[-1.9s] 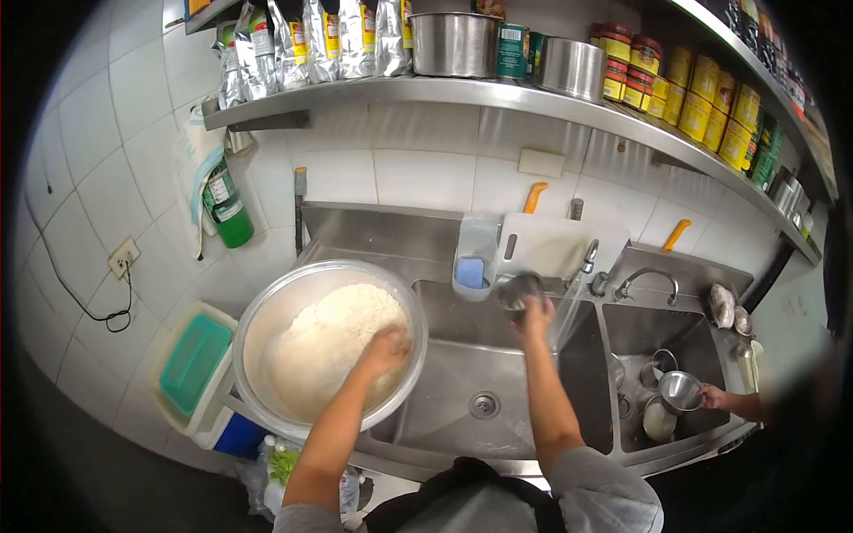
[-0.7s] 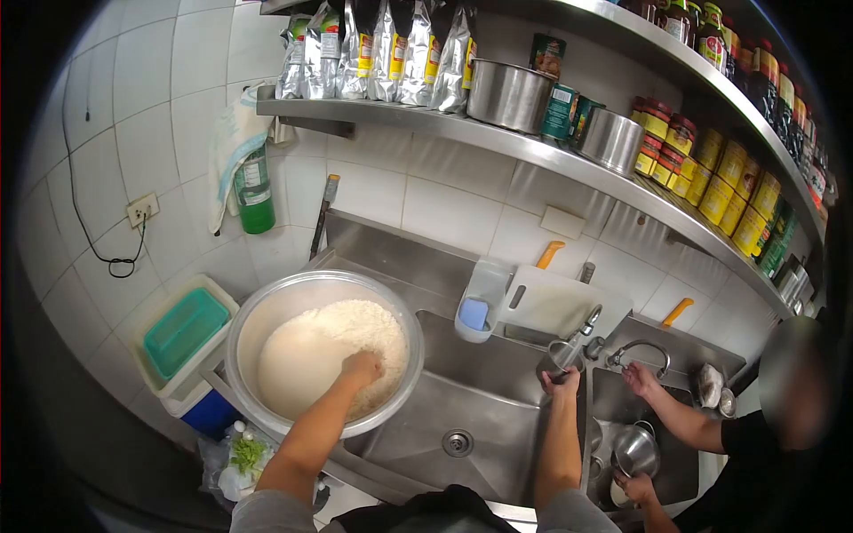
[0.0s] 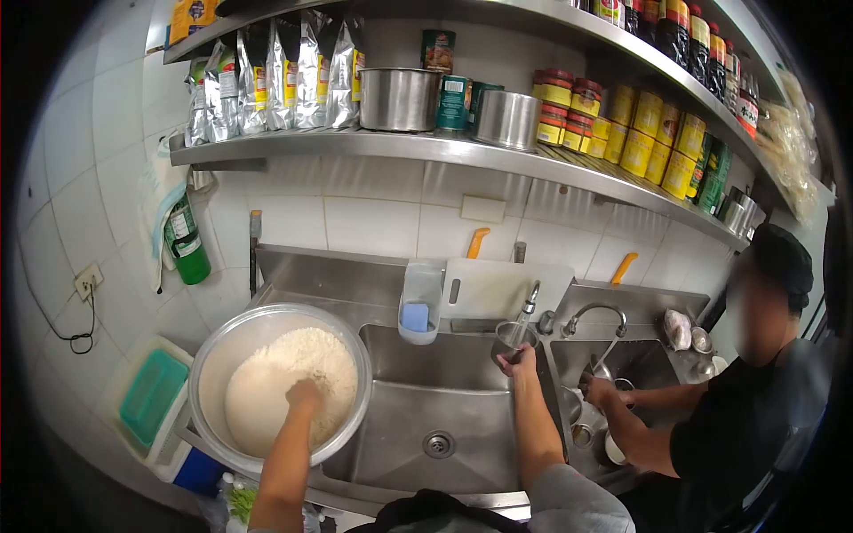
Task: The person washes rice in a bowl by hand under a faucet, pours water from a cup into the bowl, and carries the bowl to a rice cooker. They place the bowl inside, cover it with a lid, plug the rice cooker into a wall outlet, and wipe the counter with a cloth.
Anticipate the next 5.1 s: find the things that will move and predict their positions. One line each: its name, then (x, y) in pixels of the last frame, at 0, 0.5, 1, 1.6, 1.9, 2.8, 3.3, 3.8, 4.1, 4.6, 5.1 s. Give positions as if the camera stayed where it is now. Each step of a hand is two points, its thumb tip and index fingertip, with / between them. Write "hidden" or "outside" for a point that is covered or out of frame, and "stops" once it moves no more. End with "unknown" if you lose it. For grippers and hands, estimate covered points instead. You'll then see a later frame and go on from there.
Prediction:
small stainless steel cup: (510, 342) (513, 348) (514, 346) (517, 340) (518, 339) (519, 336) (515, 339) (513, 347) (513, 346) (523, 348) (558, 328)
left hand: (315, 390)/(309, 385) (310, 377)/(310, 379) (324, 394)/(314, 385) (335, 418)/(340, 413) (328, 389)/(327, 388) (328, 432)/(336, 422) (326, 383)/(322, 375) (327, 376)/(315, 360) (324, 404)/(320, 389) (317, 392)/(313, 391) (307, 394)/(303, 397)
right hand: (518, 345)/(513, 346) (519, 348)/(513, 352) (521, 347)/(515, 348) (524, 341)/(519, 344) (524, 342)/(519, 342) (524, 337)/(521, 341) (525, 341)/(522, 342) (520, 350)/(517, 348) (521, 349)/(521, 349) (537, 349)/(533, 349) (569, 333)/(569, 333)

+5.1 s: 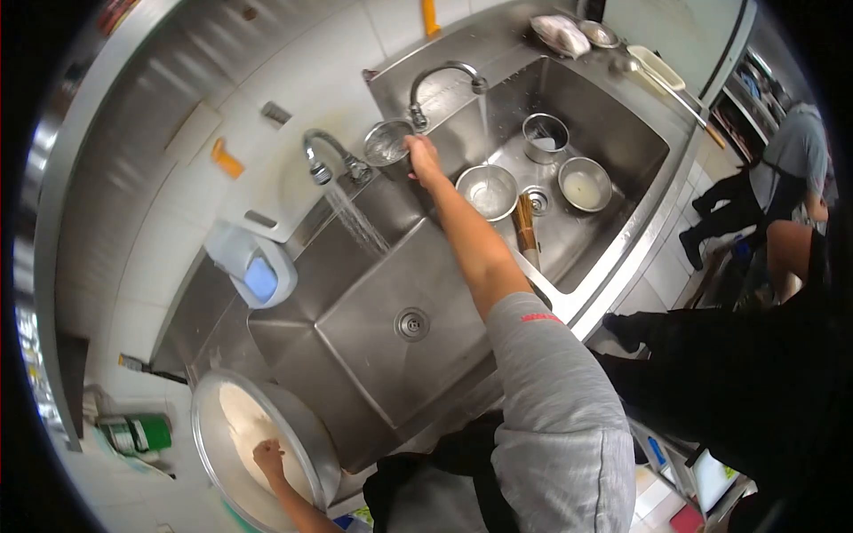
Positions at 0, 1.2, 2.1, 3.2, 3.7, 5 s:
small stainless steel cup: (391, 147) (388, 138) (370, 209) (333, 261) (209, 393) (356, 245)
left hand: (274, 440)/(275, 443) (277, 445)/(280, 448) (302, 441)/(302, 435) (273, 425)/(273, 425) (271, 423)/(263, 421) (295, 438)/(288, 427)
right hand: (407, 142)/(413, 137) (406, 123)/(406, 123) (383, 193)/(386, 197) (341, 257)/(342, 249) (217, 396)/(200, 357) (362, 237)/(365, 237)

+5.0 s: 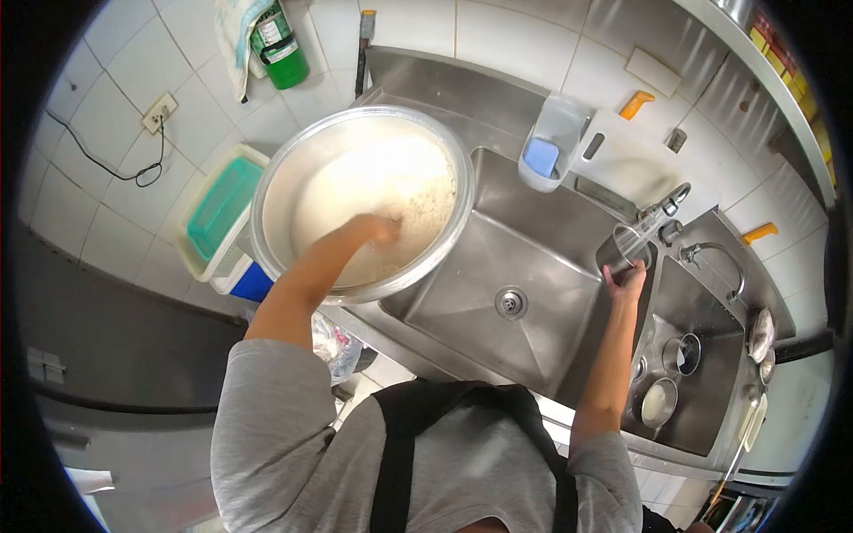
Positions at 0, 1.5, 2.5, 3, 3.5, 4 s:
small stainless steel cup: (622, 251) (629, 244) (628, 244) (626, 241) (628, 235) (643, 235)
left hand: (394, 235)/(397, 222) (383, 160)/(378, 160) (411, 166)/(408, 166) (435, 250)/(438, 239) (414, 156)/(415, 152) (395, 236)/(401, 209)
right hand: (636, 257)/(626, 254) (642, 257)/(635, 256) (639, 255)/(631, 255) (636, 250)/(629, 246) (637, 246)/(629, 242) (650, 245)/(643, 241)

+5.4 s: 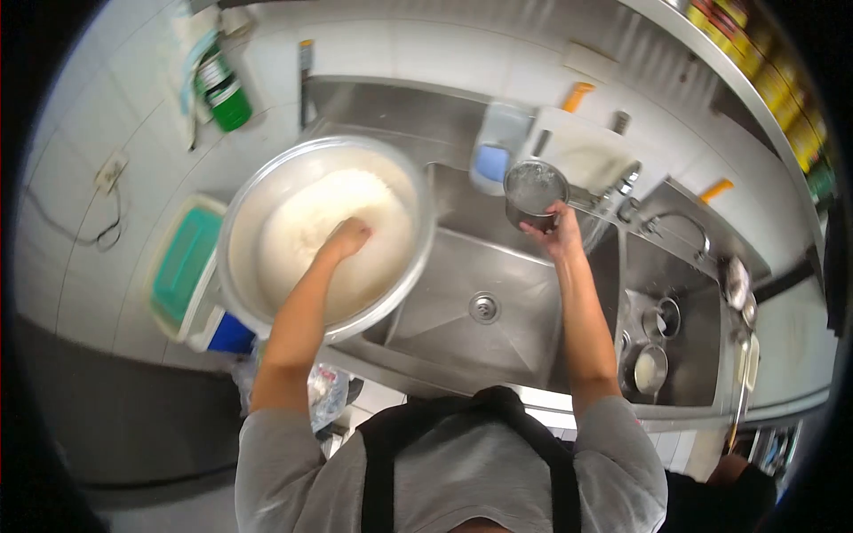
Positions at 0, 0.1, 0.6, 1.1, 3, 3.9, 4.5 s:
small stainless steel cup: (536, 193) (503, 177) (365, 182) (576, 233) (582, 233) (587, 227) (583, 225)
left hand: (371, 233)/(364, 237) (370, 232)/(362, 235) (359, 252)/(355, 240) (401, 256)/(408, 218) (381, 236)/(382, 229) (374, 177)/(370, 181) (388, 245)/(390, 219)
right hand: (550, 206)/(548, 204) (520, 191)/(520, 183) (390, 212)/(378, 164) (581, 232)/(585, 243) (591, 243)/(585, 241) (597, 235)/(591, 233) (595, 234)/(591, 231)

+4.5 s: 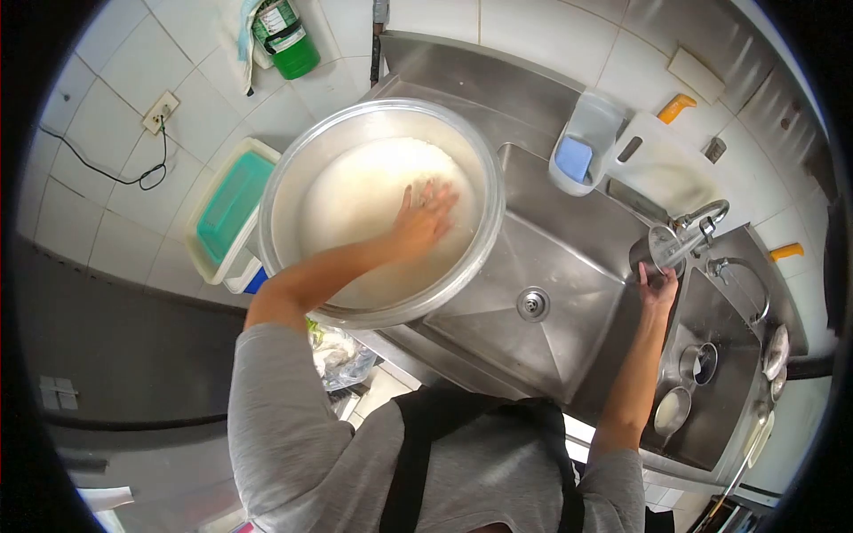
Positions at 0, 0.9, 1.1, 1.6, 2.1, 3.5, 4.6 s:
left hand: (446, 229)/(453, 202) (370, 239)/(346, 217) (417, 276)/(394, 236) (436, 228)/(441, 214) (417, 252)/(411, 215) (443, 207)/(441, 209) (393, 276)/(381, 275)
right hand: (665, 267)/(661, 263) (666, 271)/(661, 265) (666, 267)/(661, 262) (676, 265)/(670, 258) (664, 270)/(660, 269) (647, 253)/(643, 252) (657, 270)/(649, 266)

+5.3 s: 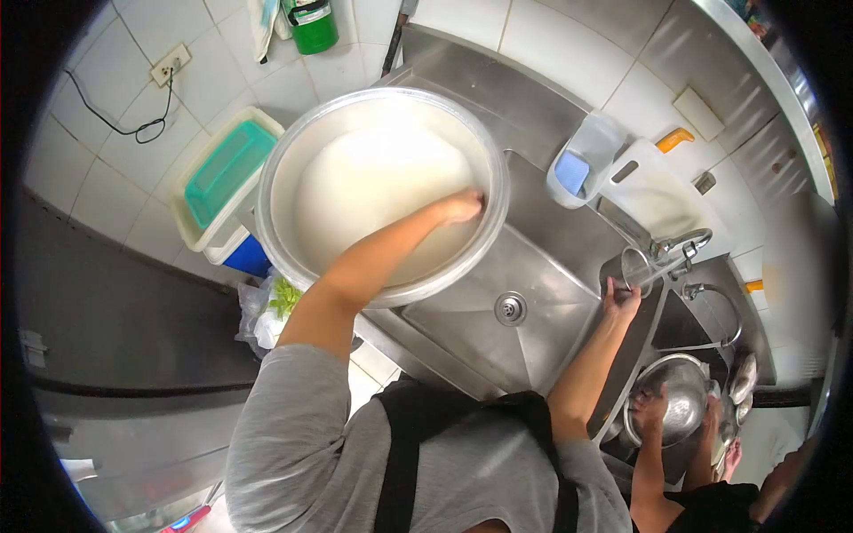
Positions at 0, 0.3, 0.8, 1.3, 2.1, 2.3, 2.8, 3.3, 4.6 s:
left hand: (477, 212)/(487, 203) (445, 251)/(444, 245) (427, 264)/(429, 265) (444, 246)/(438, 211) (428, 257)/(426, 246) (423, 273)/(422, 270) (438, 227)/(438, 211) (435, 230)/(439, 214) (443, 227)/(436, 229)
right hand: (633, 283)/(628, 278) (636, 287)/(628, 283) (630, 287)/(625, 282) (630, 293)/(624, 290) (634, 295)/(630, 293) (637, 295)/(635, 294) (640, 295)/(638, 292) (638, 291)/(636, 287) (632, 299)/(630, 300)

